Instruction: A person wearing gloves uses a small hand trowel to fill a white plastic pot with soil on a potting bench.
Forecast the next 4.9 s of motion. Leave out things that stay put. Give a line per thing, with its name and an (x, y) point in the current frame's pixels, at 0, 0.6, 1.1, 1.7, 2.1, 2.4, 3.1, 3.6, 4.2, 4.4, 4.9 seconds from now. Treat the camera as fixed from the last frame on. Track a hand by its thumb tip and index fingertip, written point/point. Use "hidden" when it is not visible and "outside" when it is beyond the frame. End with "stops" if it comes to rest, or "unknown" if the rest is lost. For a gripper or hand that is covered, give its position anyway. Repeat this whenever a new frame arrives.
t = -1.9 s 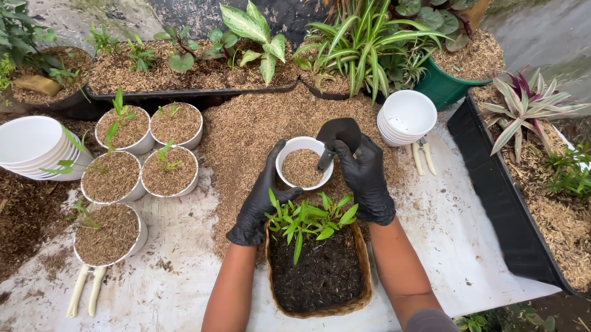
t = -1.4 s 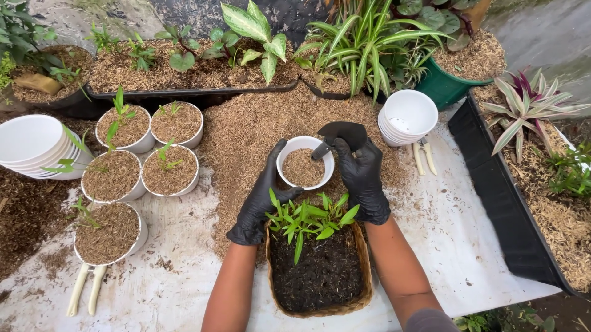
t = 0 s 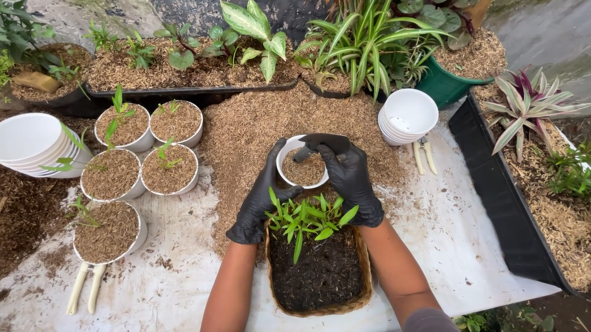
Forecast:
small black hand trowel: (319, 146) (327, 140) (315, 151) (331, 144) (337, 143) (335, 144) (321, 148) (323, 147) (335, 138) (332, 135) (395, 172)
right hand: (318, 141)/(313, 140) (325, 138)/(318, 137) (308, 150)/(301, 147) (330, 143)/(327, 150) (339, 140)/(336, 143) (339, 142)/(334, 143) (319, 147)/(316, 144) (324, 141)/(315, 143) (329, 141)/(333, 138) (321, 145)/(326, 138) (395, 196)/(396, 163)

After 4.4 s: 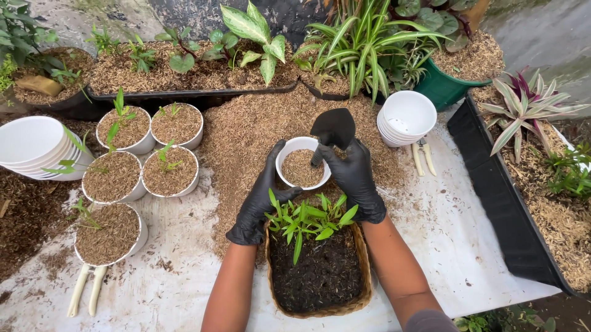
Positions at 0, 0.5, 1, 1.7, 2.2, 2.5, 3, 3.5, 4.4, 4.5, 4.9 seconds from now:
small black hand trowel: (331, 136) (394, 173) (423, 194) (389, 178) (392, 164) (433, 188) (397, 194) (380, 167) (416, 214) (408, 211) (394, 200)
right hand: (320, 147)/(325, 140) (394, 197)/(394, 164) (433, 208)/(434, 203) (406, 194)/(401, 188) (405, 187)/(413, 171) (447, 202)/(448, 196) (411, 208)/(409, 198) (395, 187)/(395, 173) (438, 222)/(434, 216) (427, 221)/(422, 215) (410, 210)/(405, 208)

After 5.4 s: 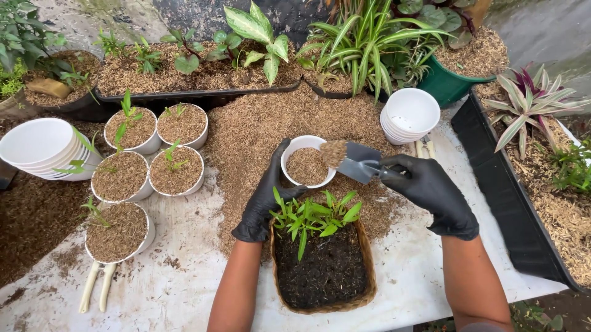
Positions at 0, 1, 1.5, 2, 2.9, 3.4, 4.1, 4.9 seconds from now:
small black hand trowel: (363, 163) (398, 196) (381, 167) (397, 165) (395, 178) (380, 153) (397, 197) (367, 141)
right hand: (377, 179)/(376, 161) (417, 207)/(409, 198) (404, 183)/(396, 172) (416, 180)/(416, 168) (416, 192)/(409, 183) (397, 169)/(399, 151) (413, 203)/(407, 198) (391, 159)/(391, 132)

